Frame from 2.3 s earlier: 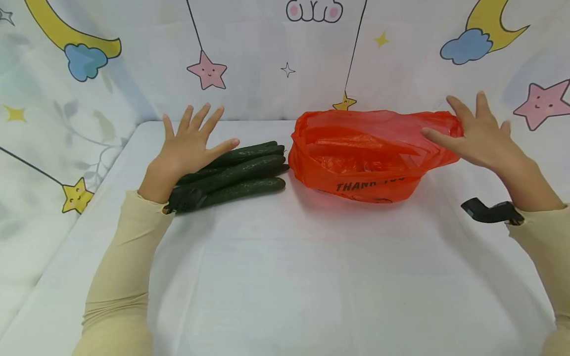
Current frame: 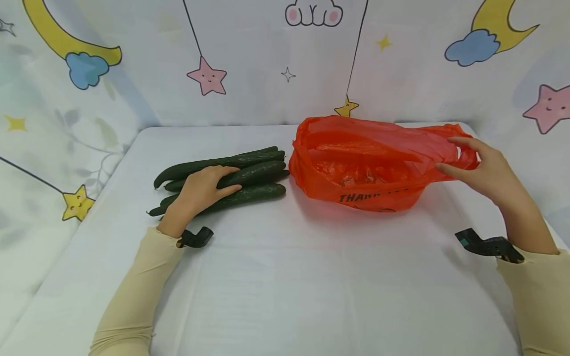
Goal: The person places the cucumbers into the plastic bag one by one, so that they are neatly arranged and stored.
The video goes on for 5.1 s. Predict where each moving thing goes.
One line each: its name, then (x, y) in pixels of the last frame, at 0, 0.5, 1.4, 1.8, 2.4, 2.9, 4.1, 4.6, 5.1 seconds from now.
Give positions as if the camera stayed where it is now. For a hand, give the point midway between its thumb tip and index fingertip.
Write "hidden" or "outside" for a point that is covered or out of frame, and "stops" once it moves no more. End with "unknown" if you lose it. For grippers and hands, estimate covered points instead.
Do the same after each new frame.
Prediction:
dark green cucumber with thin stem: (225, 180) (225, 180) (225, 180) (225, 174) (221, 161) (222, 144) (254, 121) (275, 118) (295, 121)
left hand: (240, 179) (239, 178) (239, 176) (240, 171) (239, 157) (241, 142) (279, 119) (302, 116) (324, 120)

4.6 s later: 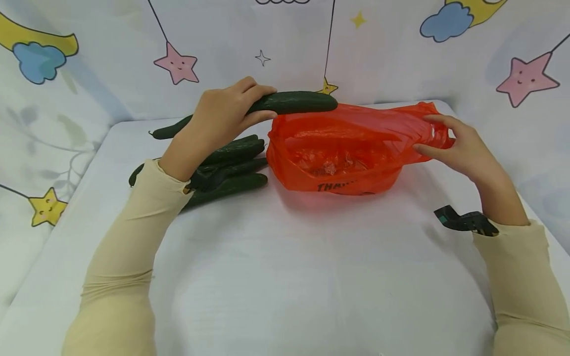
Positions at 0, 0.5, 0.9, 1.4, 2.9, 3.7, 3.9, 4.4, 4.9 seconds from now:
dark green cucumber with thin stem: (242, 107) (264, 108) (282, 112) (301, 115) (334, 111) (342, 124) (344, 128) (344, 135) (341, 143)
left hand: (274, 103) (298, 106) (318, 111) (335, 118) (367, 114) (371, 133) (371, 136) (370, 136) (368, 145)
right hand: (424, 128) (420, 129) (419, 128) (418, 129) (412, 133) stops

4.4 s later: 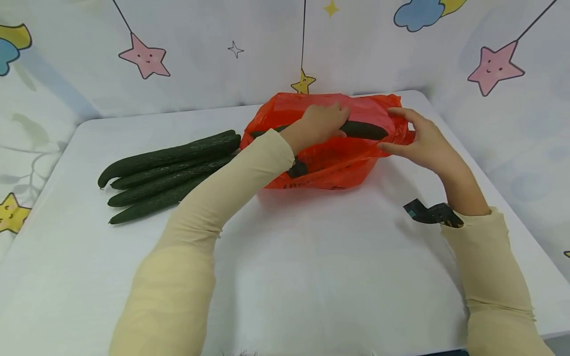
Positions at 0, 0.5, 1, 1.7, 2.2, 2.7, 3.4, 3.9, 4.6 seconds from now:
dark green cucumber with thin stem: (319, 129) (317, 136) (321, 142) (319, 149) stops
left hand: (346, 129) (344, 138) (341, 143) (332, 147) (326, 140) (315, 138) (295, 136) (269, 136) (234, 145)

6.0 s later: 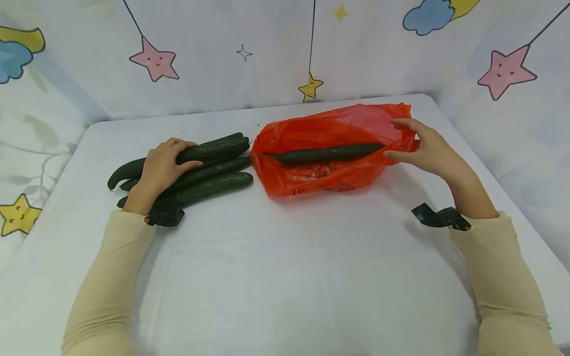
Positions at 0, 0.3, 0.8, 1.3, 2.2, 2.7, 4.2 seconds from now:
dark green cucumber with hooked end: (177, 156) (177, 155) (174, 148) (177, 147) (187, 144) (207, 150) (273, 154)
left hand: (199, 155) (197, 152) (194, 142) (197, 143) (211, 140) (239, 145) (298, 153)

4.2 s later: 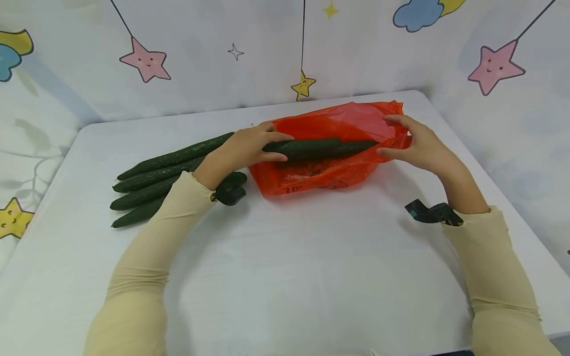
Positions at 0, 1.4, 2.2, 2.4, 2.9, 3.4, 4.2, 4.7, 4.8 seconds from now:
dark green cucumber with hooked end: (264, 153) (298, 158) (301, 159) (303, 159) (311, 161) (315, 164) stops
left hand: (290, 152) (332, 154) (343, 150) (347, 150) (353, 150) (351, 157) (333, 164) (318, 166) (314, 166)

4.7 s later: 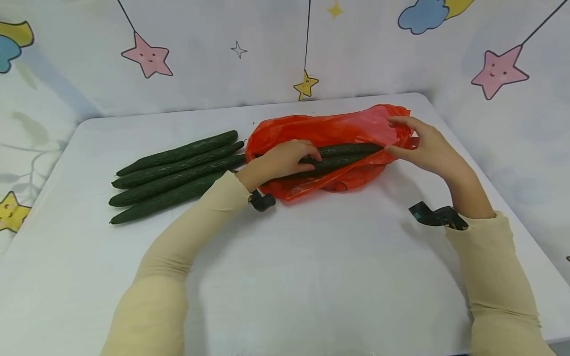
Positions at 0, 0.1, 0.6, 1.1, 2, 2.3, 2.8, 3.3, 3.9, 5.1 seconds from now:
straight dark green cucumber: (178, 196) (178, 196) (178, 196) (178, 196) (178, 196) (178, 196) (178, 193) (178, 193) (184, 189) (209, 170)
left hand: (319, 166) (315, 166) (291, 166) (257, 152) (216, 161) (213, 172) (207, 187) (206, 188) (210, 184) (238, 165)

